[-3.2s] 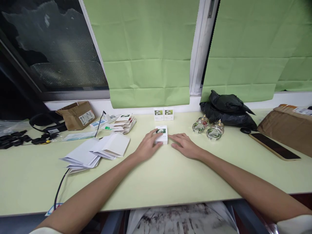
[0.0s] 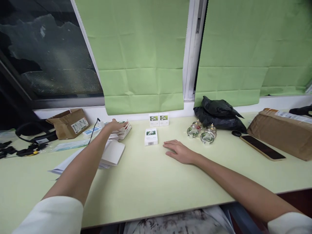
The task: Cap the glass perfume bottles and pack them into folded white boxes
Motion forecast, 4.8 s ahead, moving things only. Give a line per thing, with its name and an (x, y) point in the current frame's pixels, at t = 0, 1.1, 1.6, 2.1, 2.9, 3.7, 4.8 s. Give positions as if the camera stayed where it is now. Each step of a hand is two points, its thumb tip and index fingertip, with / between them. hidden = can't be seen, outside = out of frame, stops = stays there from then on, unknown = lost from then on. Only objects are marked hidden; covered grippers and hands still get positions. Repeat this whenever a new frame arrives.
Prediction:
white perfume box with green flower picture: hidden (165, 153) (164, 156) (170, 148) (165, 148) (166, 148) (164, 145)
right hand: (167, 154)/(162, 146) (177, 141)/(177, 142) (173, 142)/(174, 145) (176, 144)/(176, 141) (175, 159)/(172, 148) (176, 155)/(168, 146) (171, 154)/(170, 155)

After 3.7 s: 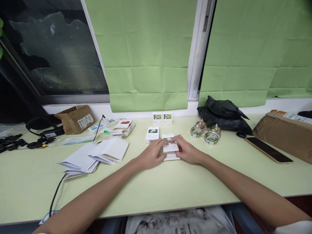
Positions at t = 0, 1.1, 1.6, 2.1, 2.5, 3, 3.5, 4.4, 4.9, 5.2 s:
white perfume box with green flower picture: (170, 146) (168, 142) (167, 142) (167, 142) (170, 141) (170, 139) (168, 139) (170, 138) (171, 139) (173, 133)
left hand: (164, 154)/(170, 145) (167, 152)/(168, 143) (166, 152)/(168, 144) (165, 150)/(167, 144) (164, 149)/(166, 142) (165, 151)/(167, 140) (164, 146)/(160, 135) (165, 149)/(166, 140) (164, 147)/(168, 140) (156, 141)/(158, 135)
right hand: (179, 153)/(172, 144) (174, 152)/(173, 153) (174, 150)/(169, 146) (173, 148)/(169, 145) (174, 143)/(172, 142) (175, 142)/(174, 137) (174, 147)/(173, 134) (175, 142)/(175, 136) (175, 147)/(171, 139) (178, 140)/(175, 134)

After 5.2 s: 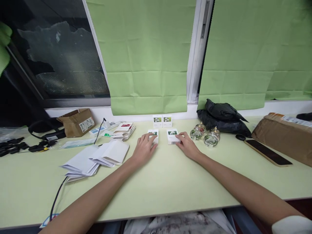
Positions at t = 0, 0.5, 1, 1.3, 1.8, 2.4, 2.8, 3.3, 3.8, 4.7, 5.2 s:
plain white folded cardboard insert: (114, 151) (114, 151) (114, 151) (114, 153) (128, 149) (163, 156) (168, 157) (168, 157) (166, 156) (170, 150) (166, 144)
left hand: (156, 144)/(158, 138) (155, 146)/(156, 138) (132, 142)/(125, 136) (130, 148)/(124, 141) (135, 142)/(136, 132) (160, 143)/(159, 137) (160, 148)/(158, 138) (159, 151)/(157, 140) (162, 151)/(158, 141) (163, 151)/(158, 139) (165, 151)/(166, 145)
right hand: (178, 143)/(175, 137) (177, 145)/(173, 136) (177, 146)/(175, 134) (177, 146)/(175, 134) (177, 147)/(176, 134) (171, 153)/(167, 147) (173, 152)/(172, 149) (173, 150)/(171, 150) (173, 149)/(171, 150) (173, 158)/(174, 150) (175, 145)/(172, 141)

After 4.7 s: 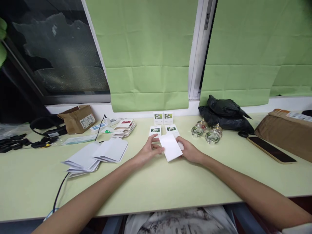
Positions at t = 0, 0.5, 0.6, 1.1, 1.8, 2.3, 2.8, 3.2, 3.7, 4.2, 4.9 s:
white perfume box with green flower picture: (155, 133) (155, 133) (155, 133) (155, 133) (155, 133) (155, 133) (155, 133) (156, 137) (158, 138) (159, 139) (163, 139)
plain white folded cardboard insert: (171, 147) (167, 141) (167, 141) (167, 143) (166, 145) (167, 144) (170, 141) (172, 137) (174, 137) (178, 134) (184, 128)
left hand: (164, 148)/(159, 135) (166, 147)/(166, 141) (165, 147)/(166, 141) (166, 147)/(165, 142) (169, 150)/(166, 141) (164, 144)/(164, 140) (158, 140)/(158, 132) (155, 139)/(154, 140) (158, 144)/(153, 134) (160, 145)/(152, 135) (162, 153)/(156, 128)
right hand: (174, 154)/(175, 147) (176, 141)/(173, 137) (176, 141)/(174, 133) (173, 147)/(172, 136) (174, 147)/(174, 145) (173, 147)/(174, 145) (175, 143)/(175, 141) (177, 139)/(177, 137) (178, 138)/(176, 137) (179, 136)/(179, 133) (184, 132)/(185, 127)

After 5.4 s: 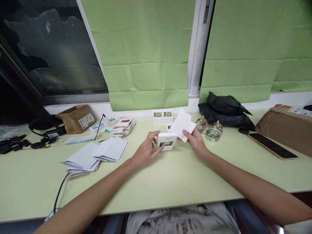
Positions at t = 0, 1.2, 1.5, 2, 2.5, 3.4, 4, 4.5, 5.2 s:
white perfume box with green flower picture: (167, 142) (176, 150) (176, 150) (175, 150) (170, 145) (170, 148) (170, 149) (171, 149) (171, 146)
plain white folded cardboard insert: (183, 125) (184, 122) (186, 121) (189, 118) (185, 123) (172, 137) (171, 138) (172, 139) (177, 132)
left hand: (162, 147)/(159, 132) (170, 159)/(172, 145) (169, 157)/(166, 144) (168, 154)/(168, 141) (162, 149)/(165, 146) (156, 148)/(163, 148) (158, 148)/(165, 148) (157, 148)/(166, 147) (160, 148)/(164, 145)
right hand: (183, 130)/(184, 124) (185, 129)/(185, 119) (187, 127)/(187, 120) (190, 125)/(191, 120) (187, 129)/(187, 123) (181, 141)/(179, 138) (179, 142)/(177, 138) (178, 144)/(176, 139) (179, 138)/(181, 133)

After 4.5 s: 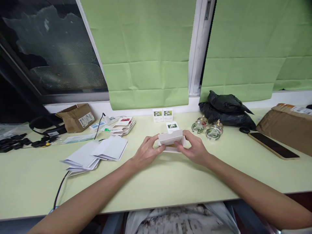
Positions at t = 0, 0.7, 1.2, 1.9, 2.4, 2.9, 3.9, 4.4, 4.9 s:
plain white folded cardboard insert: (172, 138) (177, 131) (176, 132) (177, 139) (176, 138) (174, 138) (169, 143) (169, 145) (168, 146)
left hand: (157, 147)/(165, 146) (159, 147)/(164, 144) (159, 149)/(165, 148) (160, 152)/(166, 151) (160, 152)/(167, 151) (162, 152)/(168, 148) (161, 149)/(163, 139) (160, 149)/(166, 142) (161, 150)/(167, 141)
right hand: (178, 144)/(176, 138) (179, 137)/(181, 132) (179, 138)/(181, 134) (179, 142)/(179, 138) (178, 142)/(176, 137) (180, 141)/(180, 127) (179, 146)/(176, 148) (177, 148)/(177, 151) (176, 145)/(176, 150)

